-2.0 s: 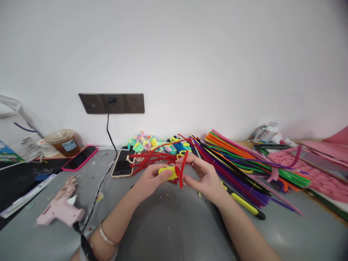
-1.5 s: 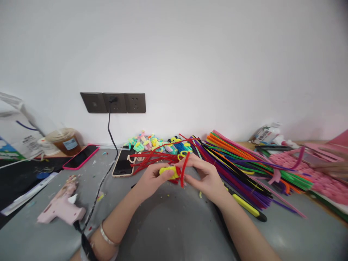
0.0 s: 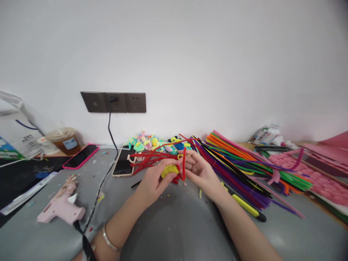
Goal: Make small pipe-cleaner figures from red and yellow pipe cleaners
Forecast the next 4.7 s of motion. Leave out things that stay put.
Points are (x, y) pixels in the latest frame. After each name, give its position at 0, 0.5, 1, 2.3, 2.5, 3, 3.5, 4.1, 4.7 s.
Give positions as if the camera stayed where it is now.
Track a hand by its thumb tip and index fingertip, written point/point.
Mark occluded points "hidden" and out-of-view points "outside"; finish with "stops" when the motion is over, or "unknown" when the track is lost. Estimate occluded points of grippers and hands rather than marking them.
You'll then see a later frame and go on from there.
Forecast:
yellow and red pipe-cleaner figure: (172, 170) (168, 167) (169, 166) (173, 173) (172, 173) (174, 170) (174, 170) (171, 170) (167, 165)
left hand: (174, 173)/(179, 164) (169, 166)/(172, 161) (171, 163)/(171, 161) (176, 175)/(178, 169) (176, 175)/(175, 163) (174, 173)/(177, 162) (175, 173)/(180, 162) (169, 170)/(176, 163) (172, 168)/(170, 161)
right hand: (182, 169)/(180, 155) (182, 166)/(179, 158) (178, 172)/(179, 162) (179, 176)/(178, 169) (178, 175)/(178, 170) (179, 171)/(179, 166) (179, 171)/(179, 165) (176, 171)/(175, 165) (187, 156)/(188, 165)

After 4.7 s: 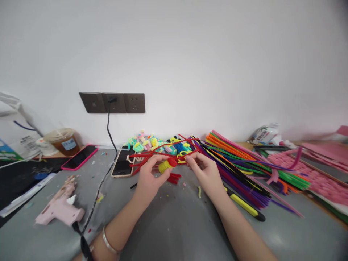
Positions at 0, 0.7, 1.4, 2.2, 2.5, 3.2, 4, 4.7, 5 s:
yellow and red pipe-cleaner figure: (166, 165) (164, 163) (169, 171) (177, 178) (176, 176) (168, 166) (165, 166) (170, 170) (171, 170)
left hand: (171, 169)/(169, 161) (168, 161)/(163, 156) (172, 175)/(174, 169) (182, 185)/(183, 178) (182, 183)/(179, 171) (174, 170)/(174, 164) (171, 163)/(167, 164) (173, 165)/(173, 169) (176, 166)/(175, 168)
right hand: (185, 156)/(187, 165) (180, 165)/(181, 166) (178, 170)/(177, 174) (181, 165)/(183, 168) (181, 165)/(184, 167) (177, 166)/(181, 171) (175, 171)/(177, 168) (177, 168)/(179, 169) (181, 167)/(181, 170)

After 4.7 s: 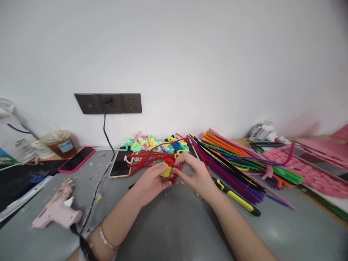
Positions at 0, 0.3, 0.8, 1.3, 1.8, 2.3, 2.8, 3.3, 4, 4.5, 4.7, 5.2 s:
yellow and red pipe-cleaner figure: (167, 169) (169, 169) (172, 172) (172, 171) (172, 171) (178, 179) (179, 181) (180, 185) (181, 185) (179, 183) (179, 182) (176, 177)
left hand: (170, 164)/(170, 168) (173, 165)/(172, 167) (174, 166)/(175, 171) (173, 166)/(173, 157) (171, 166)/(175, 161) (177, 173)/(182, 170) (178, 176)/(178, 157) (181, 180)/(177, 156) (180, 181)/(179, 159) (179, 179)/(177, 157) (178, 179)/(177, 157) (175, 175)/(178, 159)
right hand: (174, 167)/(176, 168) (178, 165)/(177, 169) (181, 164)/(180, 169) (181, 165)/(181, 169) (180, 163)/(181, 165) (180, 160)/(181, 160) (179, 161)/(177, 162) (179, 160)/(178, 162) (177, 162)/(177, 164) (176, 164)/(176, 167) (177, 163)/(177, 166) (178, 161)/(179, 166)

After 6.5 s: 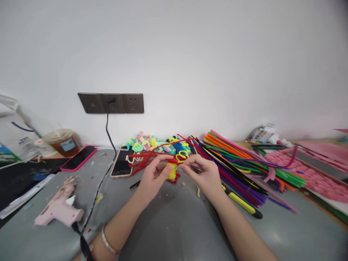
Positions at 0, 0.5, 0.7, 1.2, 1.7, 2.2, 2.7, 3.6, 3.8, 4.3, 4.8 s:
yellow and red pipe-cleaner figure: (172, 170) (174, 174) (176, 179) (177, 181) (172, 176) (171, 170) (170, 167) (172, 164) (172, 163) (175, 165) (182, 168)
left hand: (172, 166)/(173, 160) (177, 170)/(179, 164) (179, 174)/(185, 168) (179, 174)/(188, 178) (182, 181)/(177, 176) (180, 179)/(175, 173) (176, 174)/(168, 165) (174, 169)/(171, 159) (172, 167)/(170, 161) (178, 175)/(169, 168) (170, 165)/(174, 166)
right hand: (180, 164)/(184, 169) (177, 169)/(183, 176) (176, 172)/(183, 178) (175, 173)/(181, 175) (174, 172)/(181, 174) (175, 169)/(181, 173) (178, 168)/(180, 171) (177, 167)/(179, 163) (178, 167)/(177, 160) (180, 165)/(178, 158) (188, 161)/(180, 157)

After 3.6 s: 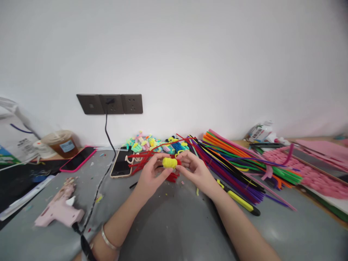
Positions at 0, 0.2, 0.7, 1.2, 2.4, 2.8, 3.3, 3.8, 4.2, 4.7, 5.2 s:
yellow and red pipe-cleaner figure: (171, 163) (171, 162) (173, 165) (180, 167) (174, 168) (173, 169) (171, 168) (172, 167) (174, 169) (172, 167) (170, 165)
left hand: (172, 168)/(170, 159) (171, 166)/(169, 160) (177, 174)/(168, 167) (169, 164)/(172, 166) (178, 175)/(174, 158) (177, 174)/(175, 160) (174, 169)/(173, 158) (174, 167)/(172, 156) (175, 168)/(174, 159) (174, 167)/(171, 159) (173, 167)/(170, 160)
right hand: (176, 166)/(178, 162) (177, 166)/(176, 160) (179, 164)/(177, 158) (186, 160)/(179, 157) (178, 165)/(173, 159) (177, 164)/(173, 160) (176, 162)/(173, 161) (176, 161)/(174, 163) (177, 159)/(177, 163) (178, 157)/(179, 162) (176, 161)/(179, 166)

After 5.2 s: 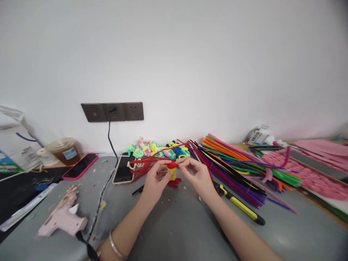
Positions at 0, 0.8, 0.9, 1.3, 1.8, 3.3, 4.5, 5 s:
left hand: (175, 172)/(172, 165) (177, 174)/(174, 164) (176, 174)/(175, 164) (174, 172)/(175, 163) (176, 174)/(172, 168) (172, 176)/(170, 170) (173, 179)/(174, 171) (173, 180)/(173, 174)
right hand: (178, 166)/(181, 171) (177, 168)/(180, 168) (178, 169)/(179, 166) (175, 174)/(172, 167) (174, 171)/(171, 168) (175, 173)/(174, 170) (193, 156)/(191, 162) (59, 243)/(69, 205)

